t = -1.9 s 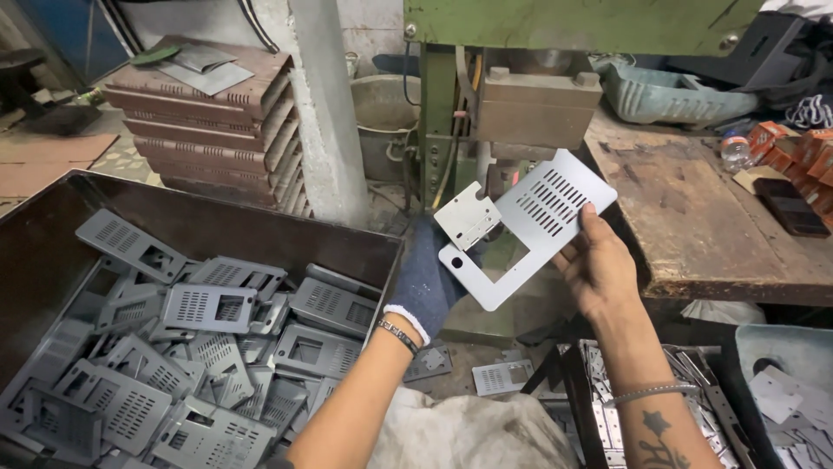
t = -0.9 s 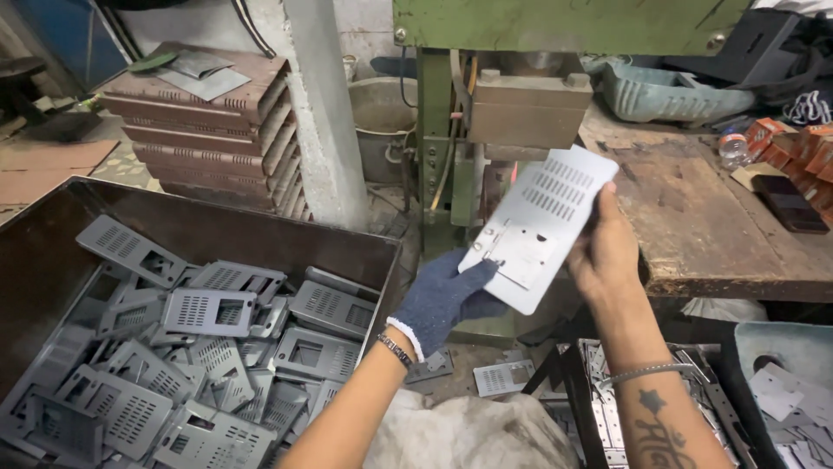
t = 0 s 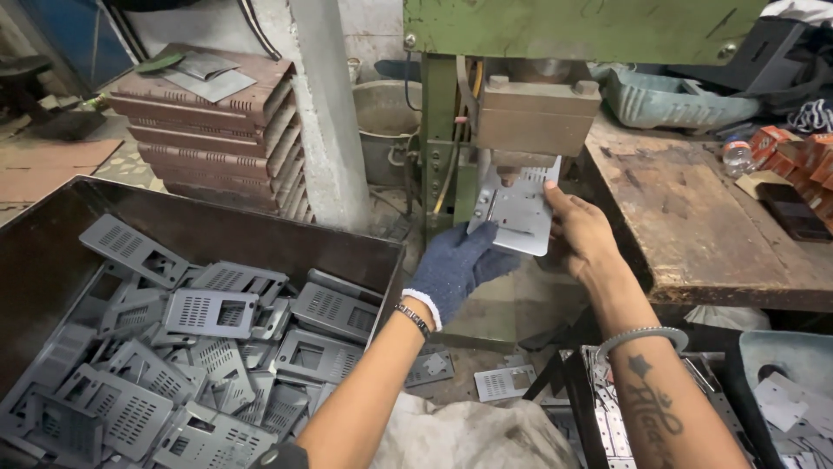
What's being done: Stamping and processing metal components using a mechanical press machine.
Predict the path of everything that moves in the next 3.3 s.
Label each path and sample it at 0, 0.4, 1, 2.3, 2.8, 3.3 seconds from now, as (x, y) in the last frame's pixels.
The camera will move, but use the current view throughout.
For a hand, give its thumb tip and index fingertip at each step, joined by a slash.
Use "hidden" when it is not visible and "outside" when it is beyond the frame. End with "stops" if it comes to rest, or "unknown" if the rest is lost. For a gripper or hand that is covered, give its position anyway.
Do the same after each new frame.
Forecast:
grey slotted metal panel: (527, 206) (529, 204) (533, 212) (532, 209) (532, 202) (559, 208)
small metal bracket plate: (512, 214) (515, 210) (516, 213) (512, 209) (514, 205) (532, 226)
left hand: (488, 228)/(502, 227) (493, 223)/(505, 220) (491, 227)/(498, 224) (492, 220)/(499, 216) (491, 221)/(496, 216) (502, 252)/(503, 239)
right hand: (550, 183)/(540, 198) (551, 178)/(540, 193) (564, 185)/(547, 194) (567, 170)/(542, 170) (573, 168)/(546, 180) (606, 194)/(575, 196)

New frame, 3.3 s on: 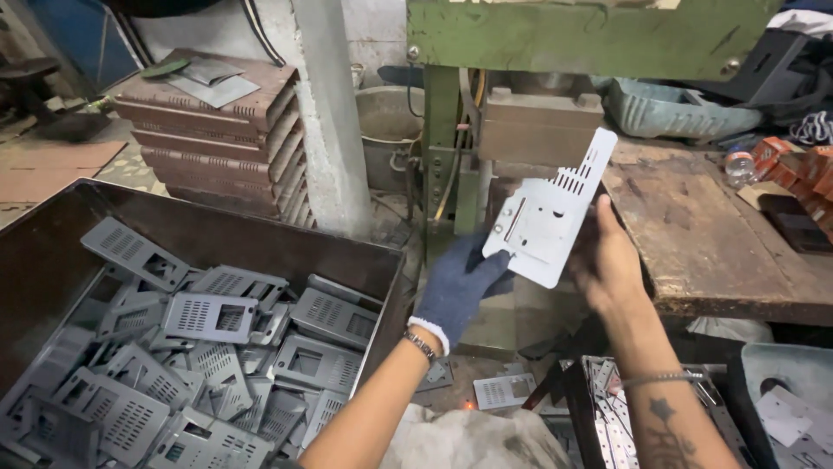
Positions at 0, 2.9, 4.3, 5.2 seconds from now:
left hand: (502, 256)/(502, 243) (343, 323)/(339, 313) (477, 205)/(487, 219) (487, 210)/(494, 216)
right hand: (604, 199)/(573, 201) (710, 463)/(717, 436) (561, 276)/(561, 250) (562, 297)/(570, 281)

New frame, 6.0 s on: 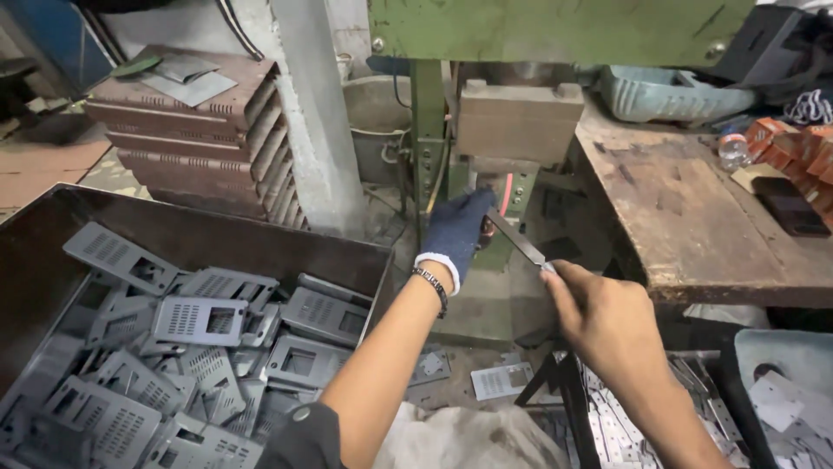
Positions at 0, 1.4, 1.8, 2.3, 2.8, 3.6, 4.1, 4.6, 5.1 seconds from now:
flat metal hand file: (525, 245) (489, 201) (508, 224) (487, 209) (514, 205) (500, 203) (503, 205) (511, 208) (498, 208)
left hand: (488, 195)/(495, 214) (468, 162)/(461, 165) (471, 174)/(473, 186) (442, 171)/(452, 189) (463, 180)/(472, 199) (439, 182)/(433, 185) (444, 198)/(438, 189) (441, 179)/(448, 191) (430, 195)/(432, 190)
right hand: (547, 279)/(557, 265) (505, 223)/(513, 225) (526, 252)/(538, 249) (513, 234)/(526, 228) (563, 222)/(567, 212) (542, 217)/(551, 213) (543, 225)/(559, 206) (549, 223)/(567, 207) (530, 225)/(549, 207)

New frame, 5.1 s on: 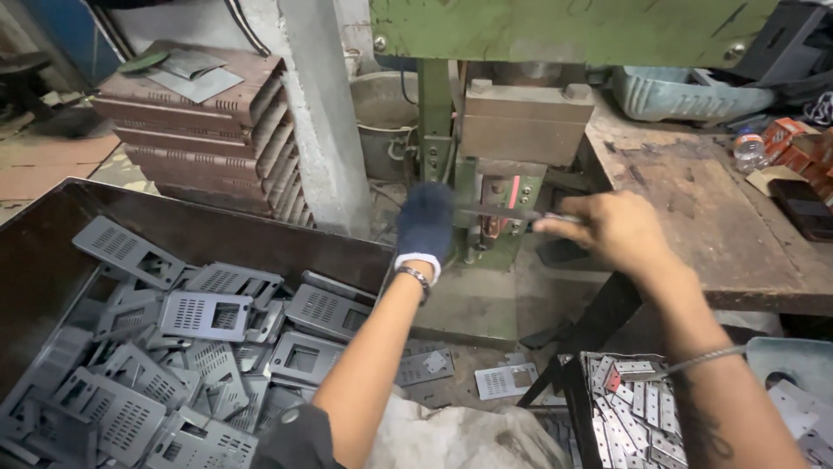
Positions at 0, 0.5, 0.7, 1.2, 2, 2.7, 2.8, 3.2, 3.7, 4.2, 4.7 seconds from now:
flat metal hand file: (509, 214) (525, 215) (558, 224) (530, 205) (479, 206) (553, 220) (530, 215) (478, 208) (560, 220) (477, 209) (572, 222)
left hand: (441, 199)/(442, 194) (459, 192)/(463, 204) (483, 195)/(493, 217) (458, 180)/(466, 186) (414, 193)/(421, 189) (481, 187)/(489, 198) (463, 186)/(466, 195) (426, 202)/(428, 196) (486, 196)/(486, 196) (427, 202)/(431, 200) (500, 192)/(500, 196)
right hand: (542, 232)/(562, 214) (568, 231)/(583, 215) (601, 239)/(613, 223) (571, 221)/(586, 208) (507, 220)/(526, 207) (593, 239)/(615, 226) (566, 233)/(590, 224) (514, 225)/(532, 209) (599, 238)/(614, 225) (511, 227)/(529, 210) (616, 241)/(631, 226)

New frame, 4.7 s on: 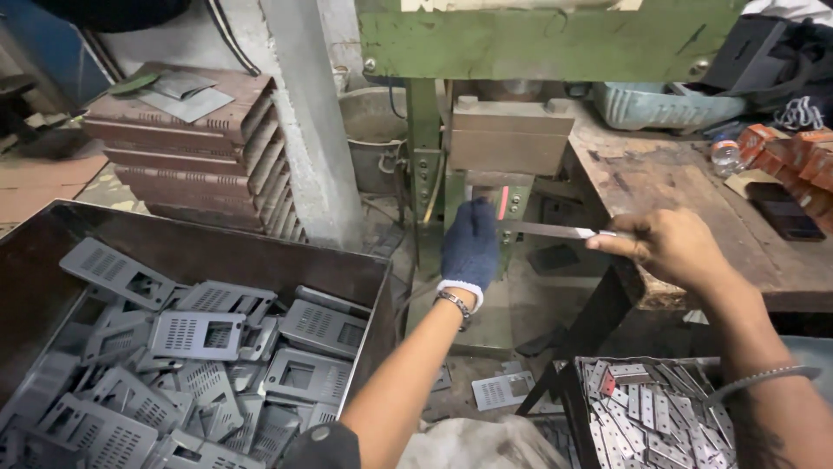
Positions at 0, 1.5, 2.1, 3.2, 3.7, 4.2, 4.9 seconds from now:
flat metal hand file: (554, 231) (452, 222) (536, 234) (474, 222) (530, 230) (515, 224) (477, 218)
left hand: (484, 203)/(485, 207) (404, 227)/(407, 216) (472, 221)/(484, 219) (414, 223)/(423, 206) (459, 208)/(473, 204) (446, 197)/(466, 199) (429, 206)/(431, 195)
right hand: (597, 247)/(611, 233) (480, 235)/(501, 215) (584, 246)/(599, 235) (504, 238)/(526, 219) (563, 244)/(593, 227) (546, 239)/(574, 224) (510, 233)/(530, 222)

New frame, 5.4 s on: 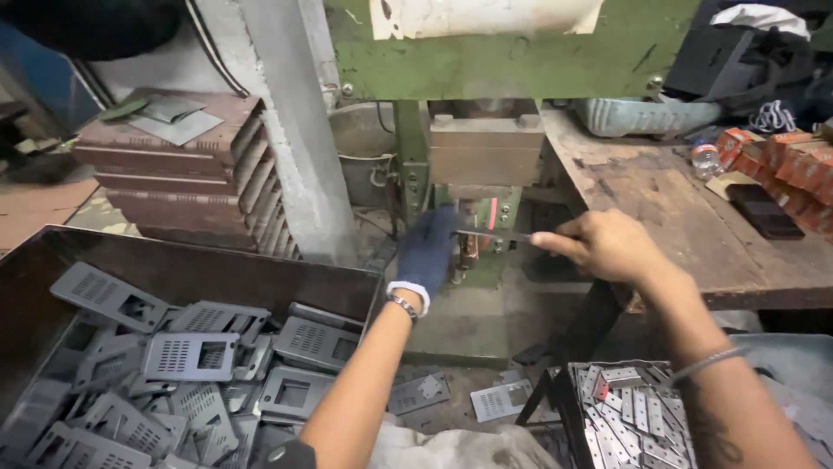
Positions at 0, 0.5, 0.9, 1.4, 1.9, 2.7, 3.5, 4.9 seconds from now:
flat metal hand file: (504, 236) (487, 229) (507, 242) (489, 243) (502, 248) (501, 249) (498, 251) (507, 240)
left hand: (446, 213)/(451, 223) (422, 227)/(425, 209) (448, 231)/(454, 220) (426, 218)/(440, 214) (433, 206)/(442, 207) (431, 207)/(437, 208) (431, 209)/(450, 217) (445, 222)/(455, 216)
right hand: (540, 245)/(556, 246) (517, 244)/(543, 230) (532, 254)/(552, 244) (515, 255)/(535, 251) (582, 225)/(578, 263) (582, 213)/(549, 229) (529, 274)/(537, 257) (539, 258)/(550, 244)

